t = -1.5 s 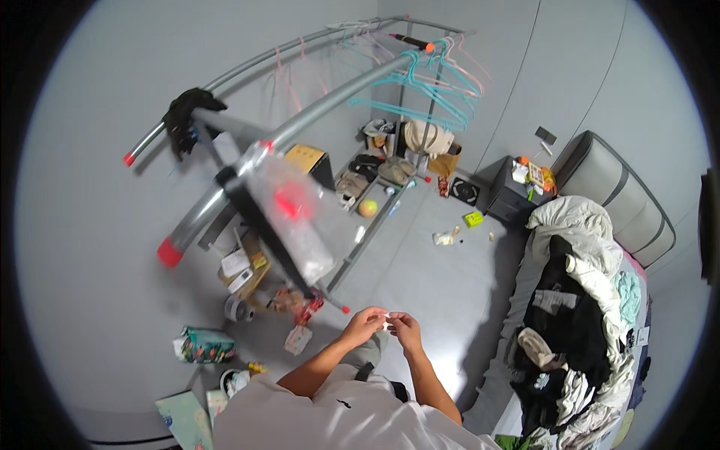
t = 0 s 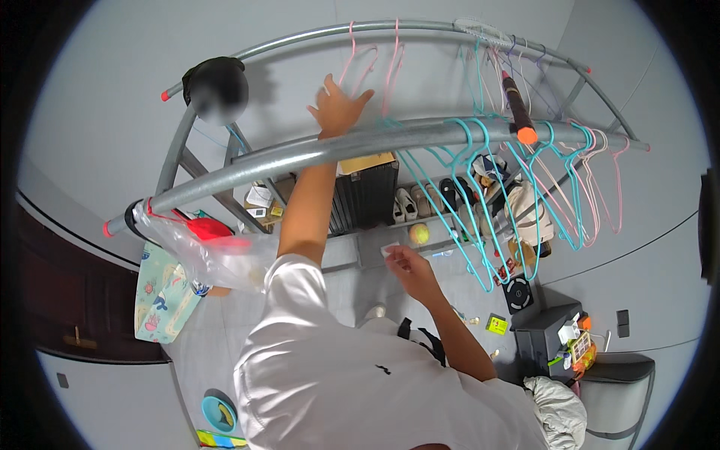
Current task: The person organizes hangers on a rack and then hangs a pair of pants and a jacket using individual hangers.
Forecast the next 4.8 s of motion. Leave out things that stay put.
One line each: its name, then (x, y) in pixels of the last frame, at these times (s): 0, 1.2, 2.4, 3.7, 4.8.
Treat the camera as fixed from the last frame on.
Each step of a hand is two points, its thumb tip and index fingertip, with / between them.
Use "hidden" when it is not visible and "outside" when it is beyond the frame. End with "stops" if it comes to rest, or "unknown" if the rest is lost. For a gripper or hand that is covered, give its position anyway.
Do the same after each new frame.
bunch of pink hangers: (377, 73) (342, 98) (382, 260) (523, 326) (472, 304)
badminton racket: (503, 79) (503, 79) (503, 79) (503, 79) (267, 95)
left hand: (369, 95)/(330, 73) (332, 127)/(338, 136) (355, 340)/(355, 351) (519, 158)/(517, 134) (263, 135)/(244, 147)
right hand: (392, 263)/(391, 252) (368, 205)/(372, 182) (377, 289)/(377, 273) (511, 325)/(515, 324) (460, 304)/(467, 299)

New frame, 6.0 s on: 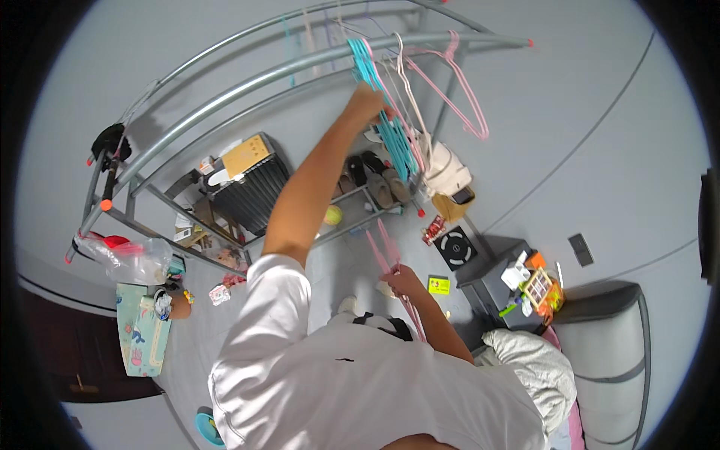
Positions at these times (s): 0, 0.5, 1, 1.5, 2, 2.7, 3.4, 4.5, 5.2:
bunch of pink hangers: (397, 276) (419, 264) (402, 219) (396, 206) (412, 211) (404, 211) (412, 220) (417, 225) (413, 196)
bunch of turquoise hangers: (385, 112) (434, 94) (423, 91) stops
bunch of multicolored thin hangers: (315, 39) (315, 39) (315, 39) (339, 42) (379, 36) (374, 32) (337, 34) (256, 159) (302, 175)
pink and cream hangers: (439, 96) (459, 93) stops
left hand: (383, 88)/(382, 90) (443, 78)/(426, 73) (319, 62)/(303, 52) (345, 43)/(341, 52) (400, 50)/(390, 56) (384, 22)/(388, 27) (346, 29)/(344, 32) (261, 147)/(266, 152) (310, 191)/(311, 189)
right hand: (380, 280)/(388, 278) (404, 264)/(414, 265) (387, 219)/(398, 220) (383, 210)/(394, 213) (401, 212)/(412, 217) (397, 214)/(404, 218) (407, 223)/(414, 230) (417, 219)/(412, 223) (420, 201)/(410, 206)

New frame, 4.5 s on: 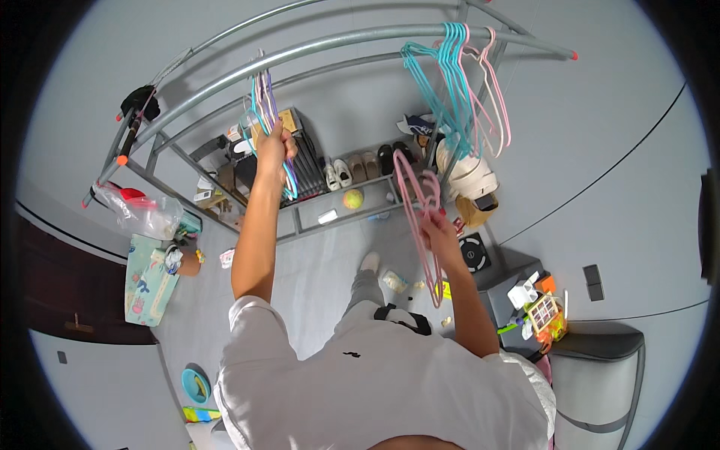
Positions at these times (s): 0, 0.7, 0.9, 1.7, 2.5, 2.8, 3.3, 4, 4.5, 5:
bunch of pink hangers: (423, 223) (421, 192) (438, 213) (419, 166) (534, 211) (526, 157) (492, 90) (475, 88) (463, 75) (480, 89)
bunch of turquoise hangers: (448, 90) (448, 90) (448, 90) (448, 90) (448, 90) (448, 90) (448, 90) (448, 90) (448, 90) (415, 90)
bunch of multicolored thin hangers: (270, 133) (314, 153) (342, 182) (368, 190) (364, 211) (351, 209) (343, 213) (354, 228) (357, 230) (348, 234)
left hand: (278, 121)/(282, 126) (321, 170)/(323, 169) (344, 199)/(346, 196) (372, 187)/(380, 193) (368, 217)/(367, 223) (357, 217)/(357, 225) (350, 217)/(351, 228) (361, 234)/(359, 246) (365, 239)/(361, 249) (357, 238)/(355, 250)
right hand: (424, 216)/(419, 220) (427, 199)/(417, 202) (444, 216)/(439, 216) (440, 181)/(442, 183) (554, 210)/(558, 221) (545, 157)/(552, 168) (497, 64)/(507, 70) (483, 72)/(486, 57) (463, 90)/(471, 75) (426, 99)/(429, 77)

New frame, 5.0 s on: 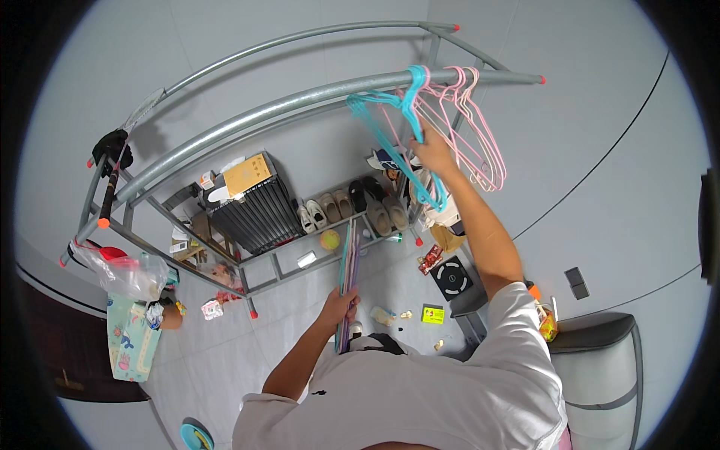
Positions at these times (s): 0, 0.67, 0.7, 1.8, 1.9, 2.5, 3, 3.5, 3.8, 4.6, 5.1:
bunch of pink hangers: (464, 129) (449, 126) (447, 127) (431, 145) stops
bunch of turquoise hangers: (403, 135) (378, 152) stops
bunch of multicolored thin hangers: (349, 283) (343, 284) (341, 285) (374, 289) (376, 291) (392, 307) (405, 299) (406, 298) (406, 299) (415, 291) (418, 281)
pink and cream hangers: (479, 133) (468, 121) (468, 121) (473, 128) stops
pink plastic hanger: hidden hidden hidden (459, 127) (461, 125) (475, 122) (454, 154) (447, 180) (465, 196) (485, 151) (486, 154)
left hand: (355, 285)/(354, 297) (349, 287)/(347, 296) (347, 288)/(345, 296) (378, 288)/(377, 298) (383, 294)/(381, 301) (399, 308)/(398, 316) (411, 300)/(411, 311) (413, 298)/(413, 308) (414, 301)/(414, 309) (423, 296)/(425, 294) (425, 288)/(431, 286)
right hand: (412, 143)/(413, 120) (476, 136)/(483, 127) (476, 138)/(480, 131) (472, 139)/(474, 136) (467, 136)/(467, 133) (483, 140)/(480, 132) (451, 157)/(447, 143) (448, 181)/(442, 180) (469, 183)/(464, 183) (481, 147)/(483, 139) (424, 278)/(420, 280)

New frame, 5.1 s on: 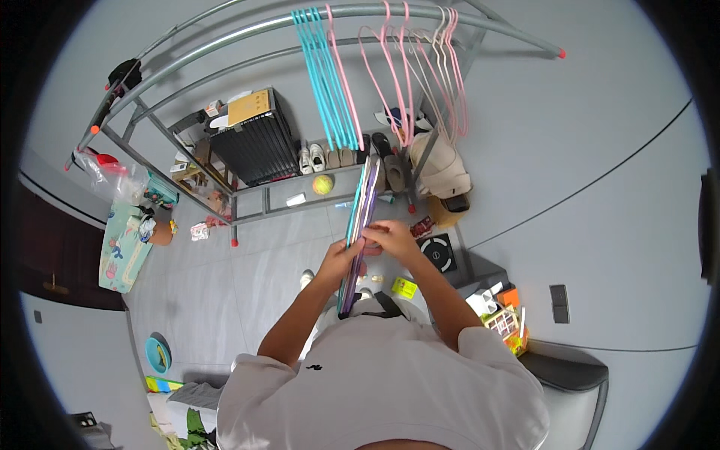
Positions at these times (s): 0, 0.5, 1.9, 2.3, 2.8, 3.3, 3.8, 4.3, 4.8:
bunch of multicolored thin hangers: (359, 231) (382, 229) (371, 225) (387, 207) (399, 217) (383, 236) (374, 237) (368, 239) (367, 238)
purple wire hanger: hidden (402, 234) (513, 85) (508, 83) (479, 75) stops
cream hanger: hidden hidden (383, 218) (397, 213) (403, 234) (461, 235) (445, 210) (445, 201) (456, 175)
left hand: (361, 239)/(373, 241) (384, 227)/(395, 237) (375, 243)/(377, 241) (393, 224)/(396, 221) (408, 233)/(406, 235) (390, 242)/(396, 247) (380, 242)/(385, 248) (374, 243)/(379, 248) (374, 243)/(379, 248)
right hand: (366, 229)/(364, 231) (405, 223)/(402, 227) (520, 73)/(520, 74) (518, 74)/(520, 73) (408, 221)/(404, 224) (474, 231)/(467, 228) (471, 206)/(460, 205) (465, 194)/(457, 198) (474, 158)/(466, 162)

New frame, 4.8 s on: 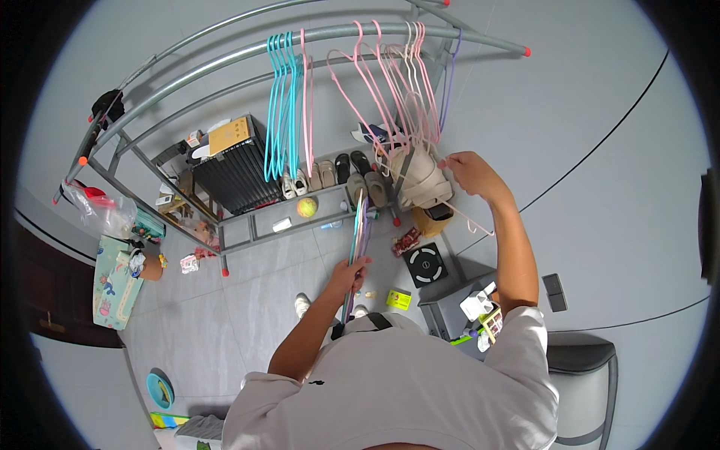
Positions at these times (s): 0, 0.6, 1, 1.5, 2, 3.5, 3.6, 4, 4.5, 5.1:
bunch of multicolored thin hangers: (357, 254) (350, 257) (348, 255) (354, 257) (356, 258) hidden (352, 258) (350, 263) (339, 267) (342, 263)
cream hanger: (436, 182) (420, 178) (415, 176) (445, 191) (454, 191) (436, 203) (433, 203) (444, 180) (422, 142) (437, 168)
right hand: (451, 164)/(444, 169) (434, 158)/(425, 165) (435, 160)/(426, 169) (465, 179)/(452, 184) (476, 174)/(463, 181) (480, 197)/(463, 200) (478, 198)/(461, 203) (458, 171)/(444, 174) (428, 126)/(417, 133) (452, 154)/(438, 157)

